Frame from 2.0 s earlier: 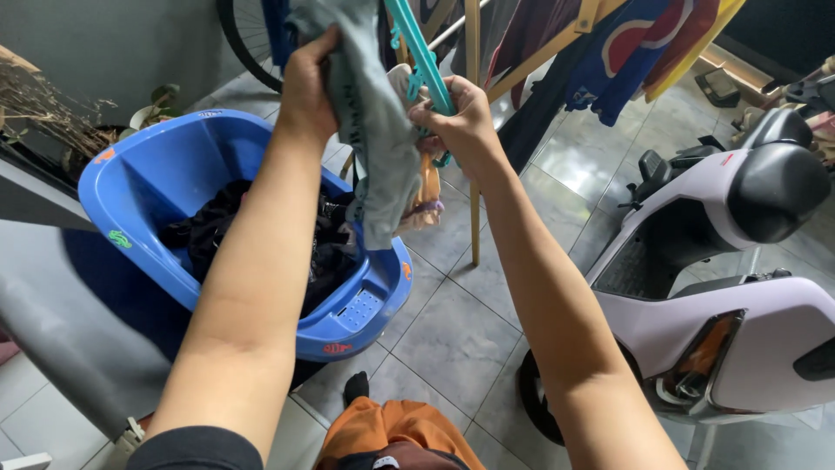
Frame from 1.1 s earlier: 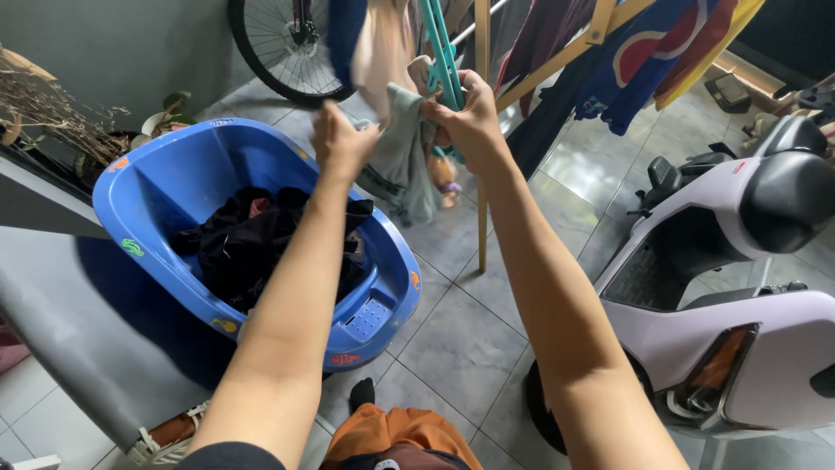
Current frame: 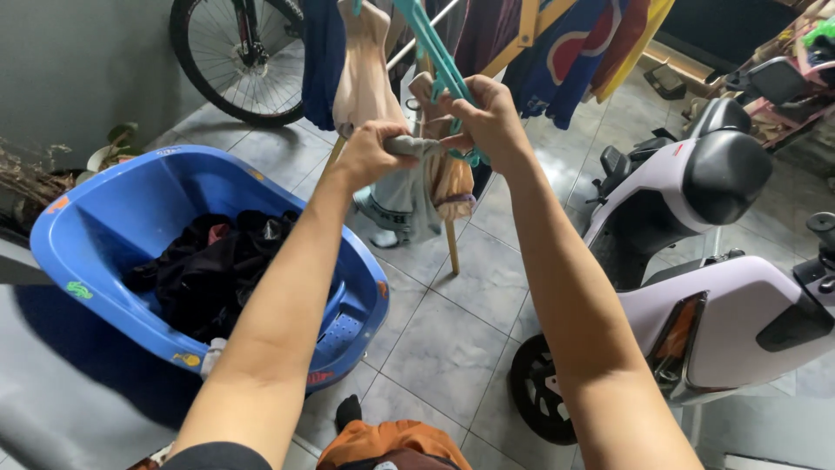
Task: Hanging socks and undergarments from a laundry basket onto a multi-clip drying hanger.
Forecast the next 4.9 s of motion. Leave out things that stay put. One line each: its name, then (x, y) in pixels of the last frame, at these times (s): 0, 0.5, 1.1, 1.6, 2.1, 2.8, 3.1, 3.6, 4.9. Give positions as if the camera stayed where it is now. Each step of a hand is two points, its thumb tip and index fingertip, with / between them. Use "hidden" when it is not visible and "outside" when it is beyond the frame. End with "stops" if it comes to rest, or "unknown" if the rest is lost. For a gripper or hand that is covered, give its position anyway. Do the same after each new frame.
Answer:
teal clip hanger with garments: (415, 16) (410, 19) (382, 27) (388, 48) (382, 72) (376, 70) (367, 79) (364, 122) (375, 105)
light grey-green underwear: (402, 193) (437, 238) (436, 214) (447, 225) (443, 230) (465, 244) (478, 231) (465, 240) (478, 231)
left hand: (415, 165)/(414, 146) (456, 94)/(473, 122) (469, 97)/(452, 107) (477, 104)/(465, 117) (486, 115)/(466, 127) (486, 220)/(487, 204) (498, 155)/(494, 147) (487, 160)/(489, 152) (497, 173)/(489, 169)
right hand: (447, 100)/(446, 95) (469, 112)/(463, 98) (470, 147)/(475, 117) (480, 160)/(494, 121) (505, 152)/(501, 134) (503, 151)/(499, 135) (502, 157)/(500, 126) (512, 166)/(496, 137) (501, 159)/(511, 152)

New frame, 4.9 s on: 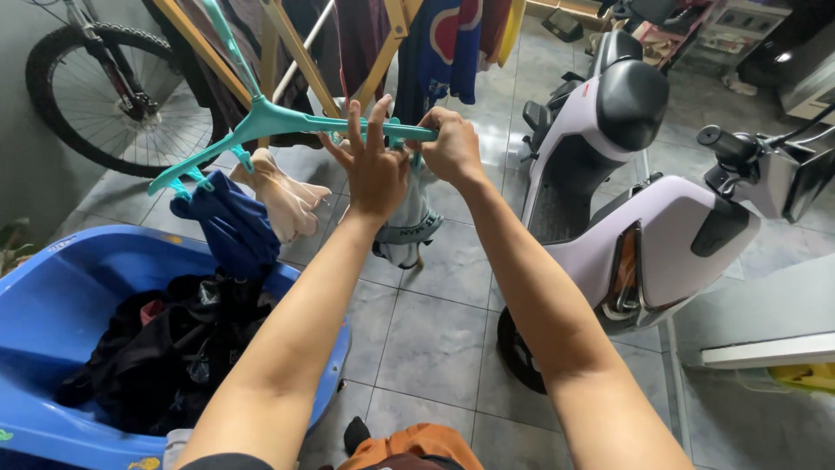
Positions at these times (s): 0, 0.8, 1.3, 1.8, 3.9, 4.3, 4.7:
teal clip hanger with garments: (264, 119) (250, 76) (259, 60) (274, 53) (266, 68) (249, 56) (228, 66)
light grey-green underwear: (410, 219) (402, 221) (405, 228) (399, 225) (394, 223) (381, 224) (357, 222)
left hand: (411, 157)/(403, 156) (406, 141)/(398, 144) (401, 151)/(393, 150) (402, 171)/(394, 168) unknown
right hand: (412, 142)/(420, 133) (408, 134)/(410, 111) (395, 146)/(407, 129) (402, 131)/(417, 130) (380, 167)/(391, 156) (352, 146)/(355, 128) (312, 141)/(301, 108)

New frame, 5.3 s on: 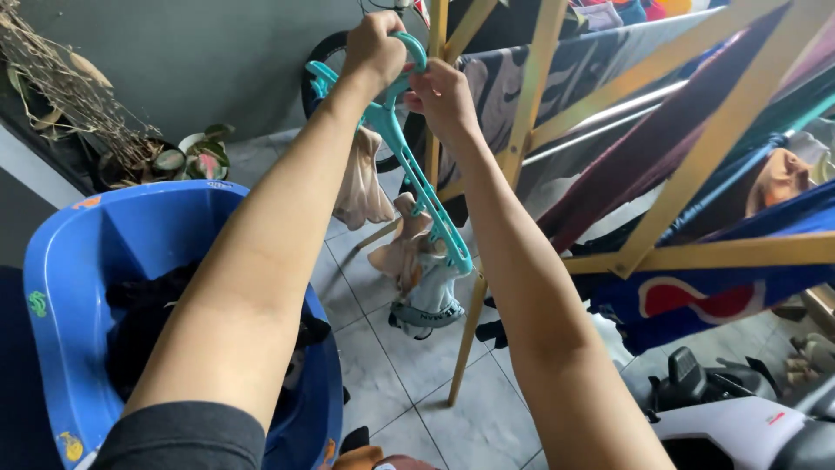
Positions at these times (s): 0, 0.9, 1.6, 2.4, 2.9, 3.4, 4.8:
teal clip hanger with garments: (384, 120) (374, 92) (350, 71) (373, 70) (369, 42) (411, 19) (450, 2)
light grey-green underwear: (428, 300) (392, 230) (350, 218) (351, 200) (336, 140) (318, 70) (335, 8)
left hand: (393, 41)/(404, 33) (378, 16)/(366, 10) outside (383, 17)/(380, 18) (393, 7)/outside (435, 1)/outside outside
right hand: (411, 75)/(406, 71) (379, 43)/(377, 30) (355, 44)/(352, 41) (386, 29)/(381, 28) outside outside outside

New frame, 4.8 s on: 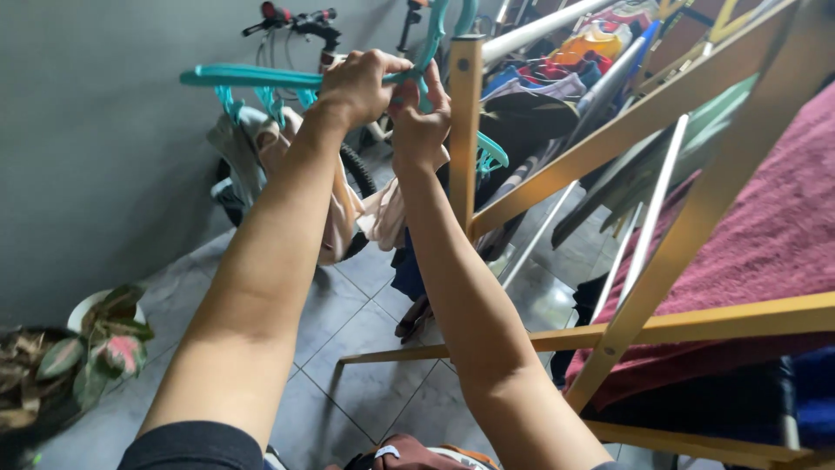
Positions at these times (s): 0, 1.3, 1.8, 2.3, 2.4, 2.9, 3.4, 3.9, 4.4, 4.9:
teal clip hanger with garments: (398, 89) (414, 97) (384, 113) (378, 123) (376, 125) (384, 114) (399, 122) (442, 92) stops
light grey-green underwear: (239, 157) (258, 160) (242, 175) (234, 176) (231, 178) (251, 188) (270, 197) (287, 206) stops
left hand: (399, 85)/(408, 64) (420, 89)/(427, 67) (412, 103)/(410, 80) (390, 112)/(391, 97) (382, 120)/(389, 94) (358, 118)/(381, 82) (366, 132)/(378, 106) (379, 149)/(367, 115) (393, 164)/(380, 141) (426, 223)/(410, 182)
right hand: (409, 78)/(428, 57) (394, 139)/(435, 87) (383, 144)/(409, 93) (365, 141)/(401, 76) (367, 138)/(396, 78) (363, 138)/(405, 82) (365, 152)/(423, 101) (373, 154)/(412, 105) (380, 153)/(400, 110) (420, 202)/(424, 156)

